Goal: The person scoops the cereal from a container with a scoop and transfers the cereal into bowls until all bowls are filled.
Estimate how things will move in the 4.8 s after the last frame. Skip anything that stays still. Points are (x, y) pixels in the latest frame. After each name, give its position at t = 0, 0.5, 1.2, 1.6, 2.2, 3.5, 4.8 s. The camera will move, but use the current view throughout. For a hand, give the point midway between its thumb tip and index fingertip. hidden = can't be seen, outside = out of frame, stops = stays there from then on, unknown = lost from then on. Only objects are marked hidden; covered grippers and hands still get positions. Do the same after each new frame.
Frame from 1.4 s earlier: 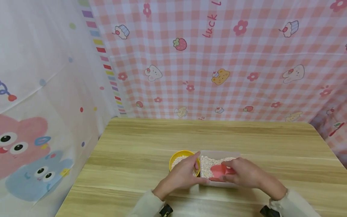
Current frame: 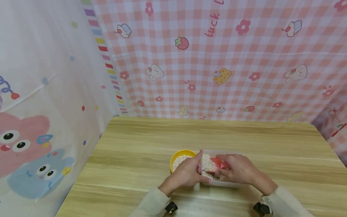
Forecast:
pink plastic scoop: (215, 164) (215, 166) (217, 166) (218, 166) (219, 166) (221, 164) (221, 161)
left hand: (205, 162) (204, 161) (204, 161) (204, 162) (204, 161) (181, 154) (182, 160)
right hand: (213, 162) (215, 163) (218, 163) (219, 164) (220, 164) (220, 162) (221, 159)

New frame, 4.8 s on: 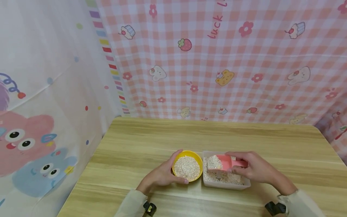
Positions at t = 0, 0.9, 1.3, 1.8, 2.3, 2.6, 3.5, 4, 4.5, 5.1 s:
pink plastic scoop: (223, 163) (220, 155) (214, 154) (208, 154) (207, 154) (207, 154) (206, 155) (205, 154) (203, 154) (199, 153)
right hand: (223, 161) (220, 153) (214, 152) (208, 152) (207, 152) (207, 152) (206, 153) (205, 152) (202, 152) (197, 152)

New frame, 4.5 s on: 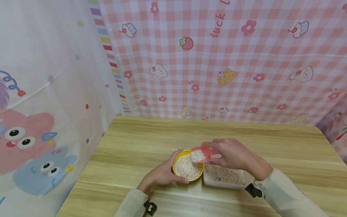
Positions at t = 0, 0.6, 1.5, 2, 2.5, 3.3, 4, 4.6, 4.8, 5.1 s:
pink plastic scoop: (204, 154) (200, 153) (202, 149) (210, 150) (221, 155) (230, 167) (230, 170) (225, 173) (222, 173) (219, 172)
left hand: (184, 160) (185, 160) (185, 160) (185, 160) (184, 160) (185, 151) (202, 160) (206, 162) stops
right hand: (203, 151) (197, 152) (199, 150) (208, 150) (220, 155) (228, 164) (227, 167) (221, 169) stops

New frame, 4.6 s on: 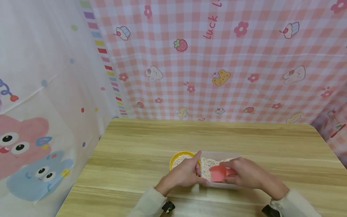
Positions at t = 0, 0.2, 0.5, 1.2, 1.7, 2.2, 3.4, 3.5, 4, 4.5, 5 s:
pink plastic scoop: (221, 174) (219, 173) (216, 172) (214, 166) (213, 165) (215, 165) (219, 164) stops
left hand: (203, 163) (203, 163) (203, 162) (203, 162) (203, 162) (203, 162) (203, 162) (203, 162) (201, 161) (191, 156) (180, 156)
right hand: (218, 169) (216, 170) (215, 170) (215, 164) (213, 162) (215, 163) (219, 162) stops

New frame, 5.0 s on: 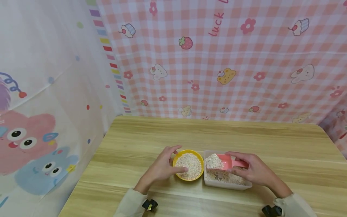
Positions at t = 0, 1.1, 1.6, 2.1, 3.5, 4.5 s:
pink plastic scoop: (223, 162) (224, 161) (224, 161) (222, 159) (210, 157) (199, 159)
right hand: (224, 160) (224, 160) (225, 159) (222, 157) (209, 155) (195, 156)

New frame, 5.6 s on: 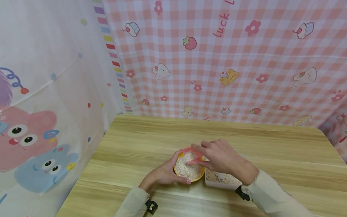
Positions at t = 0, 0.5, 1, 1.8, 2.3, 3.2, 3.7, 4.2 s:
pink plastic scoop: (196, 156) (196, 153) (199, 151) (210, 150) (222, 156) (227, 167) (225, 169) hidden
right hand: (192, 154) (194, 152) (197, 151) (208, 150) (222, 155) (226, 164) (224, 166) unknown

